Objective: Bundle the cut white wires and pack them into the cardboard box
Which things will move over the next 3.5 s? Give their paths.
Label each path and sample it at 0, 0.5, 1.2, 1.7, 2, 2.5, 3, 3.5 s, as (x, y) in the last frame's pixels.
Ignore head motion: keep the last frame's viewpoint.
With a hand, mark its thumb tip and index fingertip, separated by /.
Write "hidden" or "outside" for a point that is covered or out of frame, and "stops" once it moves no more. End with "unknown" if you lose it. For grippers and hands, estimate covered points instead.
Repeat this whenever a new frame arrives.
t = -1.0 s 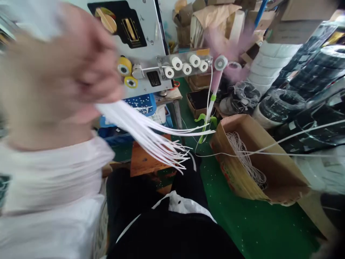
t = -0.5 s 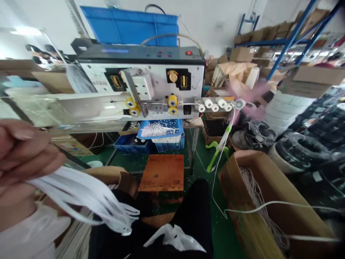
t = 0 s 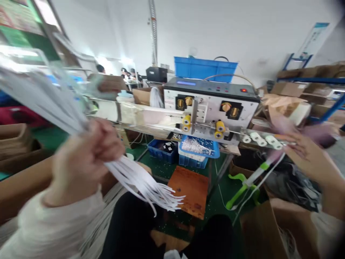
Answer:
bundle of cut white wires: (97, 147) (129, 191) (131, 191) (128, 195) (127, 192) (150, 193) (155, 198) (142, 199)
few cut white wires: hidden hidden hidden (160, 128) (164, 137) (163, 200) (164, 193) hidden
left hand: (106, 133)/(115, 136) (135, 180)/(142, 188) (139, 182)/(145, 189) (137, 186)/(142, 194) (136, 184)/(141, 191) (159, 179)/(161, 188) (162, 189)/(170, 195) (149, 195)/(152, 204)
right hand: (282, 147)/(280, 136) (221, 97)/(218, 83) (180, 139)/(179, 136) (175, 127)/(173, 127) (170, 142)/(167, 141) (159, 194)/(157, 202) (161, 178)/(160, 185) (171, 133)/(173, 128)

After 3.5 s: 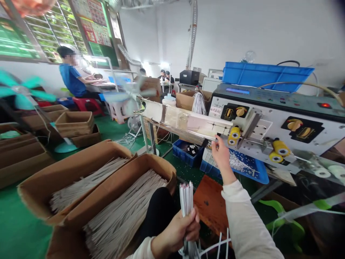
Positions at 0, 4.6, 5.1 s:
bundle of cut white wires: (187, 212) (255, 244) (236, 245)
long white feed wire: (318, 212) hidden outside
left hand: (195, 211)/(196, 222) outside (252, 254)/outside

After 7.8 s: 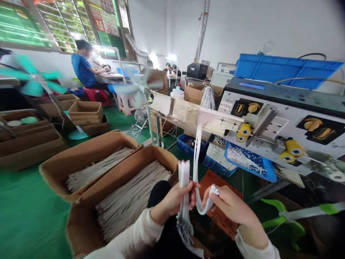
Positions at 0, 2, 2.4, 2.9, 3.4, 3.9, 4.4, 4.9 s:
bundle of cut white wires: (184, 193) (129, 154) (189, 204) (188, 206) (184, 197) (183, 195) (181, 196) (179, 197)
left hand: (194, 183)/(200, 189) (154, 162)/(157, 162) (198, 204)/(194, 211) (200, 210)/(194, 215) (192, 194)/(192, 199) (191, 195)/(193, 200) stops
right hand: (210, 195)/(204, 207) (219, 206)/(216, 207) (220, 207)/(217, 207) (221, 207)/(217, 208) (216, 205)/(214, 206) (220, 153)/(219, 148) (222, 136)/(222, 136) (225, 130)/(225, 128)

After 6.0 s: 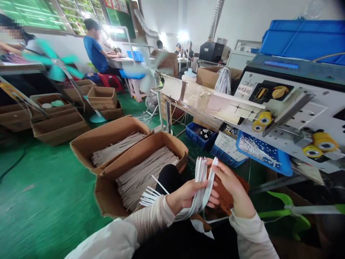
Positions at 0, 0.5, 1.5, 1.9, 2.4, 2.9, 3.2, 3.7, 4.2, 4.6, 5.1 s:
bundle of cut white wires: (199, 191) (205, 191) (209, 193) (209, 194) (209, 193) (208, 192) (200, 189) stops
left hand: (208, 181)/(217, 186) (211, 188)/(219, 194) (216, 203)/(217, 209) (216, 204)/(216, 210) (216, 203)/(215, 209) (214, 203)/(214, 209) (206, 199)/(208, 205) (204, 199)/(207, 206) (205, 200)/(207, 208) (203, 199)/(206, 207) (203, 198)/(206, 203)
right hand: (212, 166)/(206, 163) (211, 173)/(208, 161) (223, 189)/(221, 195) (223, 190)/(221, 195) (223, 190)/(221, 195) (227, 159)/(224, 156) (226, 128)/(228, 124) (225, 125)/(229, 118) (226, 127)/(227, 119) (233, 130)/(234, 121) (230, 136)/(229, 132)

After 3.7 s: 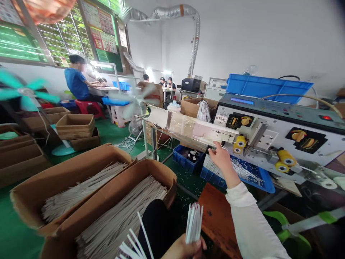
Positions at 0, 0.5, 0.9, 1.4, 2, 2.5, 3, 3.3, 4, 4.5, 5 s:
bundle of cut white wires: (194, 227) (194, 228) (192, 229) (193, 228) (186, 224) (182, 217) (195, 227) (194, 228) (196, 228) (197, 227) (193, 223)
few cut white wires: hidden hidden hidden (209, 142) (208, 143) (198, 206) (205, 219) (201, 216) (205, 215) hidden hidden
left hand: (200, 241)/(205, 251) (201, 242)/(205, 254) (199, 242)/(203, 252) (199, 240)/(203, 246) (193, 227)/(196, 232) (194, 206)/(195, 213) (203, 214)/(208, 217) (203, 214)/(206, 217) (205, 222)/(210, 222) (205, 222)/(210, 221) (202, 221)/(204, 223)
right hand: (210, 149)/(213, 142) (212, 150)/(211, 143) (218, 153)/(218, 144) (216, 159)/(215, 155) (222, 144)/(220, 141) (207, 202)/(203, 210) (201, 193)/(199, 195) (202, 195)/(202, 201) (207, 192)/(211, 173) (205, 195)/(203, 186) (215, 167)/(214, 161)

